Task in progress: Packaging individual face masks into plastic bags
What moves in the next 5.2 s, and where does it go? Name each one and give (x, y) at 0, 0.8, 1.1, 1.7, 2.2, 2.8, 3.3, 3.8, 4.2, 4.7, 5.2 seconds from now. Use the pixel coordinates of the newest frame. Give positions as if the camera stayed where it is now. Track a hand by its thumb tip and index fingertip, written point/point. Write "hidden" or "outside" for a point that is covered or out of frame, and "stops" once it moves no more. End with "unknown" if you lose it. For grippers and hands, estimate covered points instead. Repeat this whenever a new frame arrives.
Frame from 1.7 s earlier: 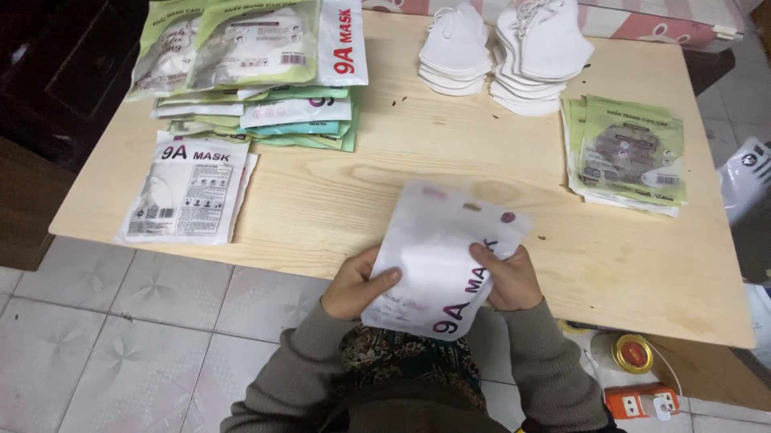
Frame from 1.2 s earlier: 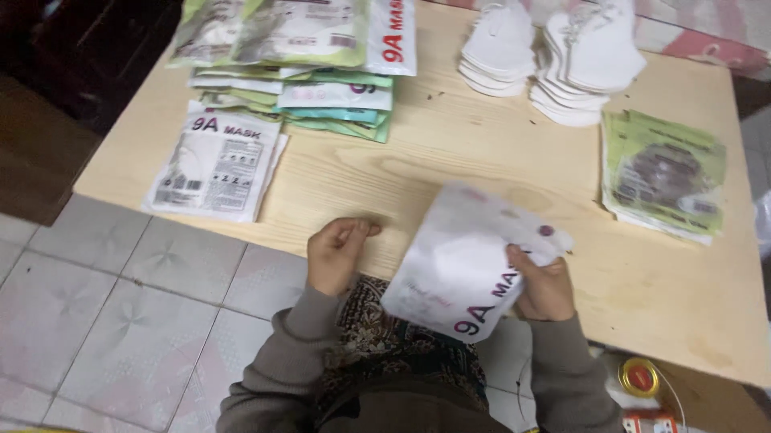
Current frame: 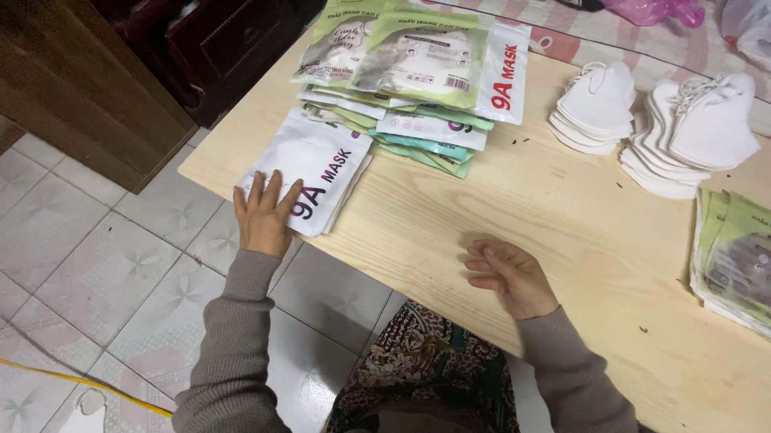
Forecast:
pile of white masks: (593, 108) (597, 97) (596, 96) (607, 160) (564, 197) (585, 215) (596, 190) (623, 169) stops
small bunch of white masks: hidden hidden hidden hidden hidden hidden hidden (545, 242) (545, 242) (528, 250) (519, 232)
left hand: (282, 217)/(302, 183) (475, 252)/(479, 224) (479, 249)/(484, 220) (476, 254)/(480, 228) (472, 256)/(477, 235) (474, 256)/(479, 239) (473, 257)/(478, 242) (537, 196)/(544, 189) (519, 194)/(525, 188) (528, 224)/(536, 221) (510, 199)/(520, 201)
right hand: (487, 251)/(477, 246) (580, 159)/(589, 112) (593, 130)/(585, 99) (657, 153)/(651, 116) (551, 188)/(566, 164) (524, 241)/(546, 200) (529, 193)/(568, 168) (552, 243)/(579, 219) (568, 236)/(585, 223) (559, 236)/(575, 215) (563, 236)/(593, 217)

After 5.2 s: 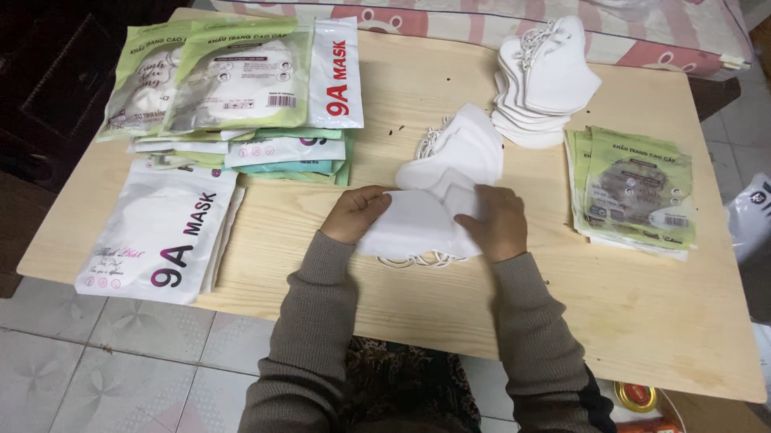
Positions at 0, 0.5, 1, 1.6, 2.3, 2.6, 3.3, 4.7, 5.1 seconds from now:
small bunch of white masks: (407, 226) (401, 229) (401, 230) (403, 232) (387, 237) (413, 240) stops
white folded mask: hidden (450, 194) (449, 194) (451, 194) (430, 249) (425, 241) hidden hidden hidden
white folded mask: hidden hidden hidden hidden hidden hidden (450, 190) (423, 242) hidden
left hand: (390, 197)/(400, 195) (392, 199)/(400, 198) (394, 199)/(402, 199) (397, 201)/(404, 201) (405, 202)/(416, 202) (405, 204)/(417, 204) (403, 200)/(416, 201) (407, 205)/(417, 203) (409, 205)/(419, 204)
right hand: (454, 215)/(477, 187) (460, 191)/(478, 175) (463, 194)/(479, 176) (466, 194)/(477, 182) (441, 217)/(441, 212) (432, 212)/(435, 210) (465, 197)/(481, 180) (430, 209)/(431, 211) (436, 203)/(435, 201)

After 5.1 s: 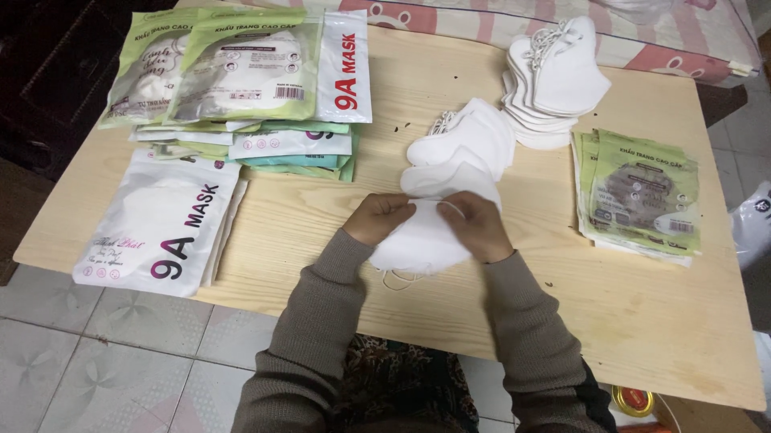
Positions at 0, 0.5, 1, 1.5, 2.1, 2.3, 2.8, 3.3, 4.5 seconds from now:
white folded mask: hidden (456, 190) (506, 173) (430, 245) hidden hidden hidden hidden hidden
white folded mask: hidden hidden hidden hidden hidden (458, 188) (458, 188) (501, 190) hidden
right hand: (443, 204)/(441, 202) (469, 200)/(490, 178) (516, 176)/(528, 172) (445, 212)/(444, 216) (459, 193)/(457, 193) (473, 200)/(487, 185) (473, 201)/(490, 183) (551, 170)/(556, 170) (466, 203)/(481, 180)

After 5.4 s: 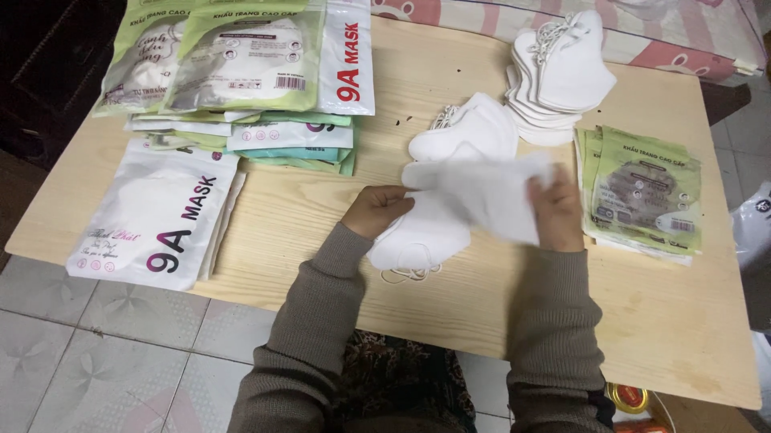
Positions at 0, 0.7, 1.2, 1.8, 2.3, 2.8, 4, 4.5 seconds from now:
small bunch of white masks: (417, 235) (421, 238) (421, 236) (420, 235) (392, 241) (420, 233) stops
white folded mask: (494, 196) (431, 239) hidden hidden hidden hidden hidden hidden
white folded mask: hidden hidden (451, 176) (458, 178) (445, 231) (428, 233) hidden hidden
right hand: (530, 176)/(544, 166) (438, 212)/(440, 214) (474, 191)/(493, 169) (482, 182)/(495, 171) (468, 198)/(464, 198) (446, 196)/(446, 206) (471, 190)/(481, 172) (492, 176)/(498, 170)

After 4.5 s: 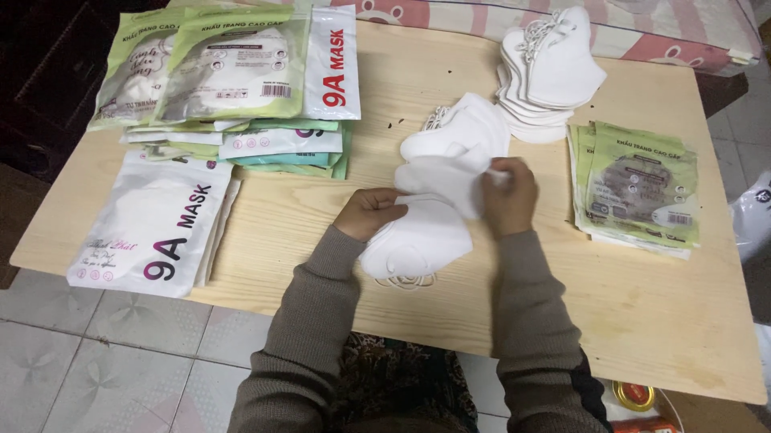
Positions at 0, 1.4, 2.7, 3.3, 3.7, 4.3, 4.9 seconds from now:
white folded mask: hidden (447, 173) (447, 182) (430, 236) hidden hidden hidden
right hand: (487, 176)/(492, 169) (467, 188)/(491, 157) (470, 184)/(481, 170) (441, 205)/(441, 206) (436, 204)/(435, 204) (466, 191)/(475, 175) (471, 184)/(487, 168)

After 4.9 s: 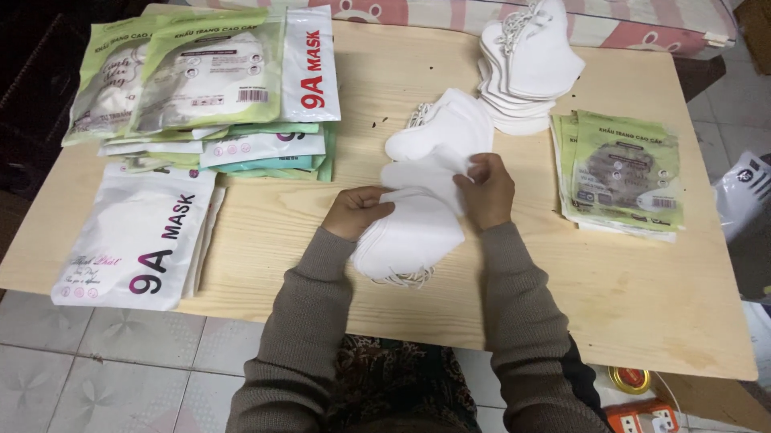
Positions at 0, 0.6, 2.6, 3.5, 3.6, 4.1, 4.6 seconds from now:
small bunch of white masks: (407, 235) (410, 236) (381, 209) (394, 209) (399, 209) (401, 228) (415, 236)
white folded mask: (431, 176) (463, 152) hidden hidden hidden hidden hidden
left hand: (395, 203)/(397, 193) (395, 204)/(397, 194) (334, 173)/(336, 178) (374, 179)/(365, 176) (377, 175)/(373, 172) (405, 194)/(406, 196) (411, 217)/(412, 203)
right hand: (456, 180)/(471, 163) (506, 148)/(514, 151) (417, 228)/(419, 199) (421, 225)/(425, 217) (423, 224)/(426, 217) (428, 208)/(417, 191) (426, 230)/(436, 186)

